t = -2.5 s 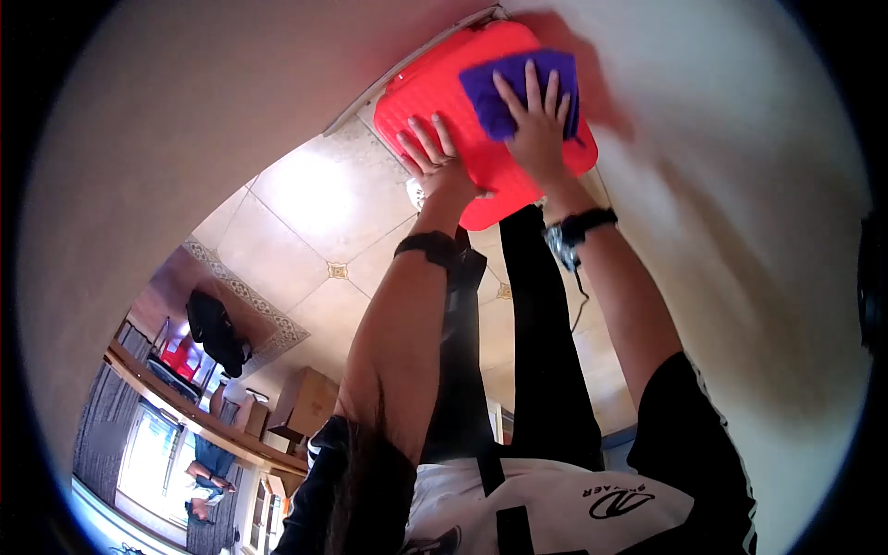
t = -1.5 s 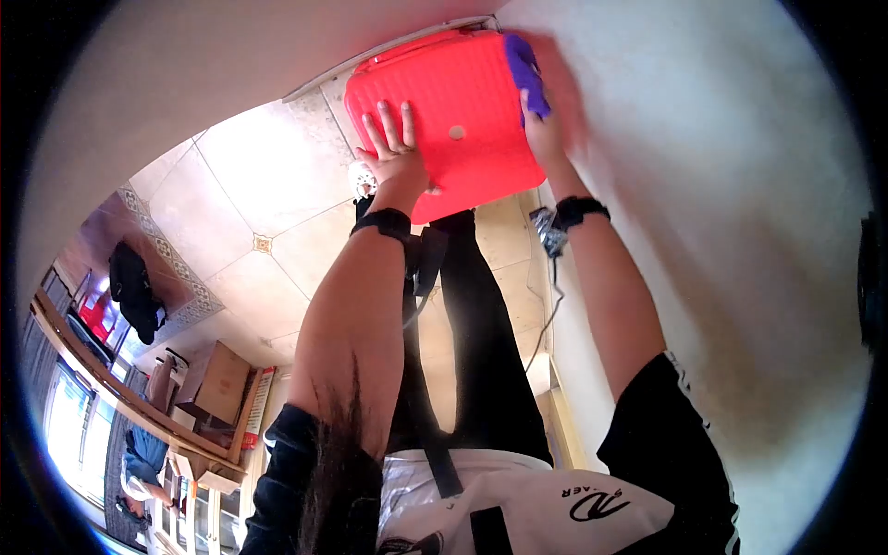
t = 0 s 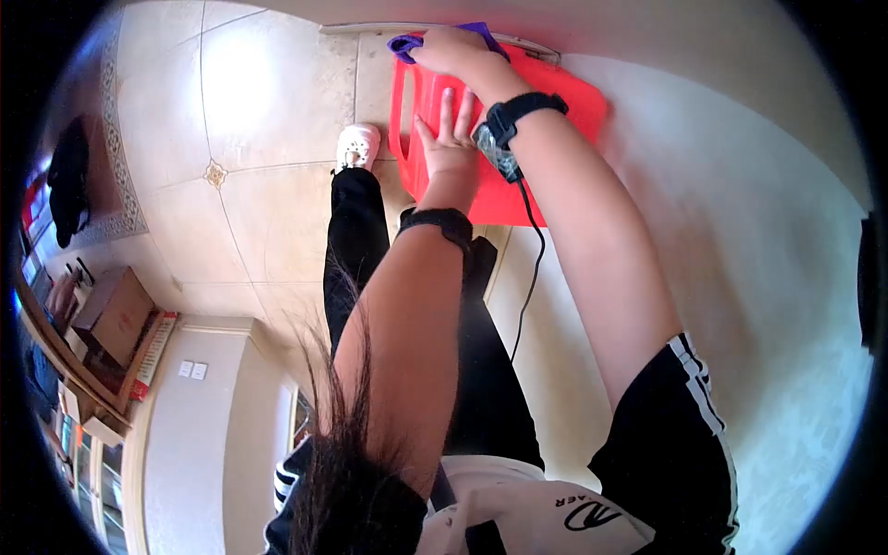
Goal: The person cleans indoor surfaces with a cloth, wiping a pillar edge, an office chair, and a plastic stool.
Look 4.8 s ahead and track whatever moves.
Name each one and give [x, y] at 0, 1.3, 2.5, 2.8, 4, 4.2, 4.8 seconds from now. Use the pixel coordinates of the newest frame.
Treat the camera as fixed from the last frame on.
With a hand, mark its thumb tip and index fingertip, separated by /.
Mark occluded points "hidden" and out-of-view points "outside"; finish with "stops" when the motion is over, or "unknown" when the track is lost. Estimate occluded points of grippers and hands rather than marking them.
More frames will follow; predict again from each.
purple cloth: [433, 40] [517, 44] [504, 233] [524, 231] [489, 116] [501, 94] [510, 165]
left hand: [469, 177]/[483, 114] [496, 168]/[507, 113] [489, 197]/[510, 109] [475, 197]/[506, 121] [430, 109]/[455, 82] [442, 112]/[466, 77] [462, 173]/[501, 151]
right hand: [412, 49]/[426, 45] [512, 47]/[530, 51] [529, 230]/[521, 210] [500, 225]/[523, 219] [448, 132]/[481, 97] [457, 107]/[487, 74] [473, 186]/[506, 152]

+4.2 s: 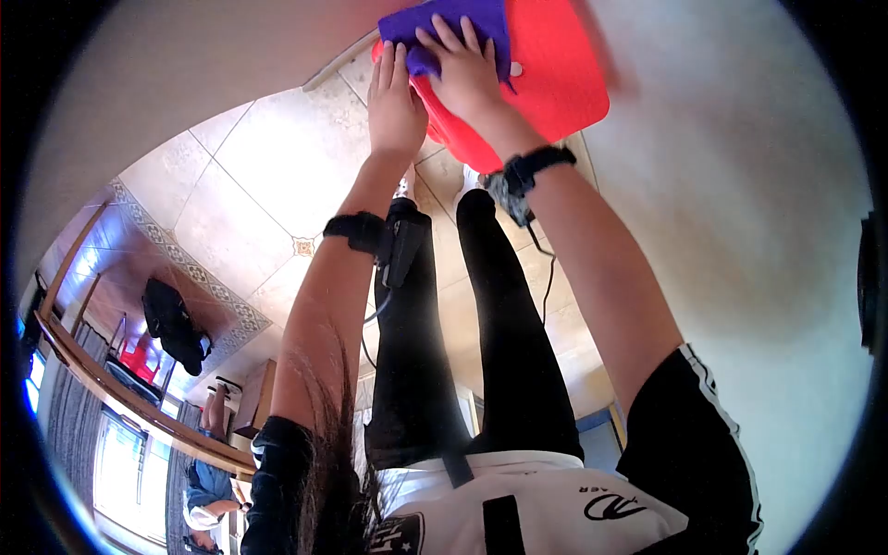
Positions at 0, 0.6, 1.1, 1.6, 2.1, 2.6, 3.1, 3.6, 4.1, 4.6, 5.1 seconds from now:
purple cloth: [448, 36] [514, 89] [508, 151] [610, 98] [547, 120] [502, 118] [469, 37] [471, 34] [516, 126] [446, 43] [464, 81]
left hand: [412, 87]/[402, 46] [475, 125]/[489, 82] [467, 114]/[494, 54] [481, 139]/[497, 59] [476, 136]/[482, 51] [442, 126]/[414, 49] [464, 138]/[436, 71] [455, 144]/[423, 65] [465, 131]/[409, 45] [453, 139]/[384, 88] [452, 138]/[400, 114]
right hand: [425, 74]/[420, 31] [498, 130]/[497, 80] [477, 198]/[491, 146] [575, 121]/[615, 90] [521, 168]/[536, 117] [471, 167]/[479, 117] [458, 80]/[442, 37] [445, 61]/[437, 16] [503, 178]/[497, 132] [438, 84]/[417, 44] [460, 121]/[434, 83]

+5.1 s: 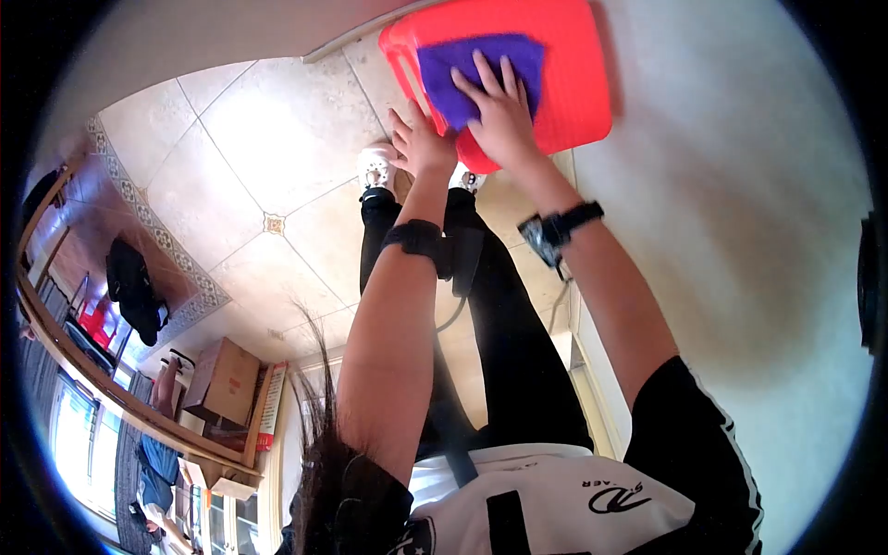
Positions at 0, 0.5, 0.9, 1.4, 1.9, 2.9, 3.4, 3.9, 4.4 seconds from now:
purple cloth: [481, 79] [498, 160] [587, 120] [485, 164] [572, 119] [577, 78] [595, 94] [567, 46] [493, 95]
left hand: [454, 132]/[407, 99] [417, 130]/[416, 128] [462, 113]/[446, 125] [454, 103]/[430, 109] [455, 103]/[432, 102] [510, 134]/[525, 43] unknown
right hand: [469, 117]/[452, 74] [480, 200]/[479, 157] [557, 145]/[583, 110] [477, 202]/[465, 169] [542, 152]/[563, 107] [567, 91]/[579, 47] [580, 100]/[597, 66] [558, 44]/[571, 15] [493, 108]/[483, 71]

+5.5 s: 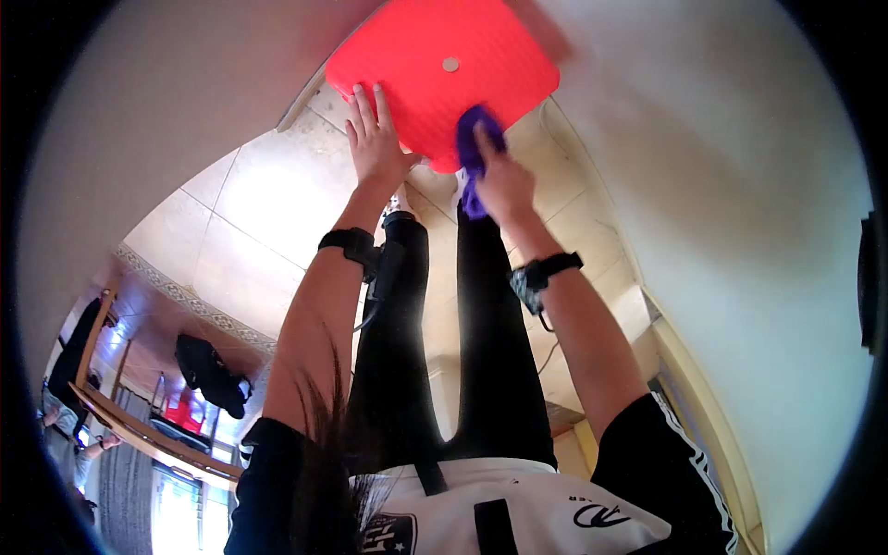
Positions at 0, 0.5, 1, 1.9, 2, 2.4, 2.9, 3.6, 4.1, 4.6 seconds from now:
purple cloth: [479, 153] [449, 169] [461, 173] [743, 330] [737, 327] [667, 304] [619, 378] [553, 434] [549, 481] [527, 492]
left hand: [423, 154]/[377, 84] [422, 156]/[426, 97] [465, 176]/[486, 133] [739, 381]/[777, 303] [725, 355]/[758, 306] [676, 284]/[697, 277] [623, 371]/[627, 369] [570, 438]/[574, 445] [554, 475]/[551, 482] [533, 494]/[531, 496]
right hand: [480, 167]/[480, 125] [439, 199]/[451, 152] [451, 178]/[447, 171] [722, 348]/[743, 301] [723, 357]/[740, 313] [667, 337]/[670, 305] [616, 392]/[619, 381] [548, 445]/[548, 439] [545, 470]/[541, 479] [521, 492]/[513, 498]

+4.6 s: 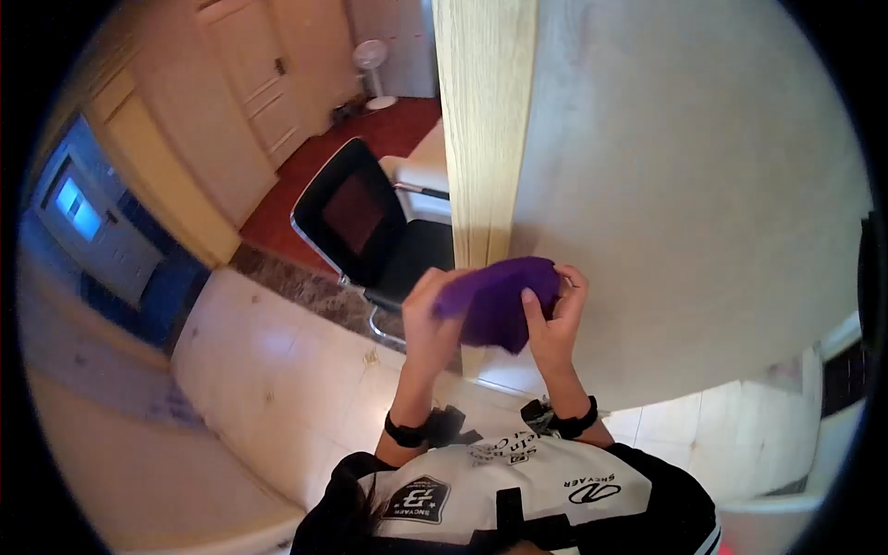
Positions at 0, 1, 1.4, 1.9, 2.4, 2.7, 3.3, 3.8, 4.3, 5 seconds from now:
purple cloth: [499, 298] [481, 125] [479, 163] [474, 191] [465, 144] [478, 133] [474, 124] [489, 113] [451, 120] [477, 157]
left hand: [467, 290]/[467, 271] [497, 154]/[438, 85] [508, 201]/[427, 133] [500, 221]/[423, 161] [480, 164]/[421, 118] [500, 164]/[428, 92] [492, 157]/[460, 74] [527, 96]/[537, 129] [489, 127]/[500, 139] [497, 165]/[458, 123]
right hand: [521, 292]/[554, 266] [533, 164]/[547, 140] [506, 188]/[531, 172] [513, 210]/[529, 190] [506, 161]/[529, 125] [517, 153]/[539, 104] [515, 148]/[541, 99] [515, 134]/[542, 92] [494, 123]/[519, 83] [473, 201]/[487, 173]

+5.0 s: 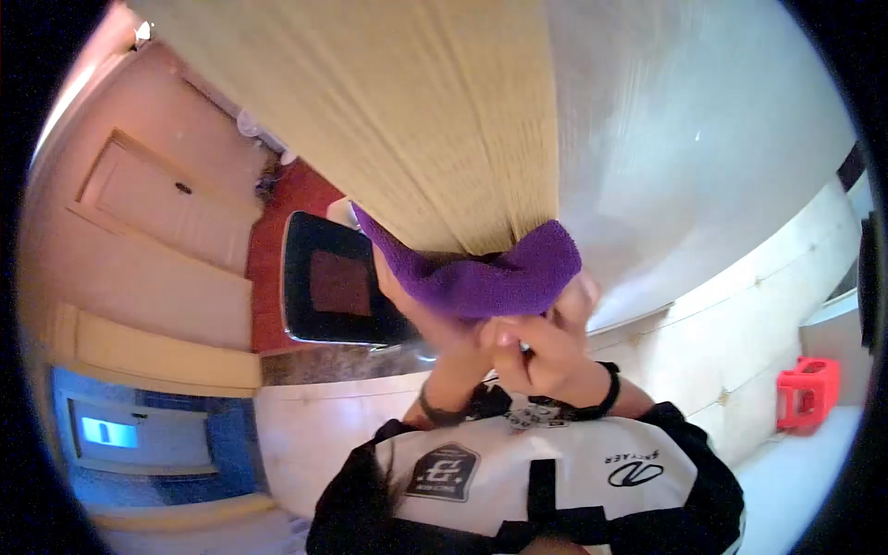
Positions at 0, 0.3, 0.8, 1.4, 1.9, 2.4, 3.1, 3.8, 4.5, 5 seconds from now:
purple cloth: [476, 279] [481, 265] [475, 260] [466, 259] [474, 249] [455, 240] [493, 252] [457, 254] [477, 275] [480, 263]
left hand: [509, 282]/[418, 238] [480, 265]/[424, 223] [485, 325]/[427, 227] [492, 306]/[439, 236] [512, 302]/[467, 232] [497, 306]/[427, 210] [510, 299]/[471, 229] [282, 324]/[270, 266] [168, 373]/[163, 382] [145, 436]/[139, 448]
right hand: [500, 327]/[507, 306] [469, 322]/[476, 285] [464, 317]/[481, 269] [459, 334]/[520, 273] [441, 327]/[502, 258] [476, 317]/[477, 250] [517, 310]/[527, 255] [476, 275]/[490, 249] [499, 290]/[529, 271] [503, 281]/[533, 253]

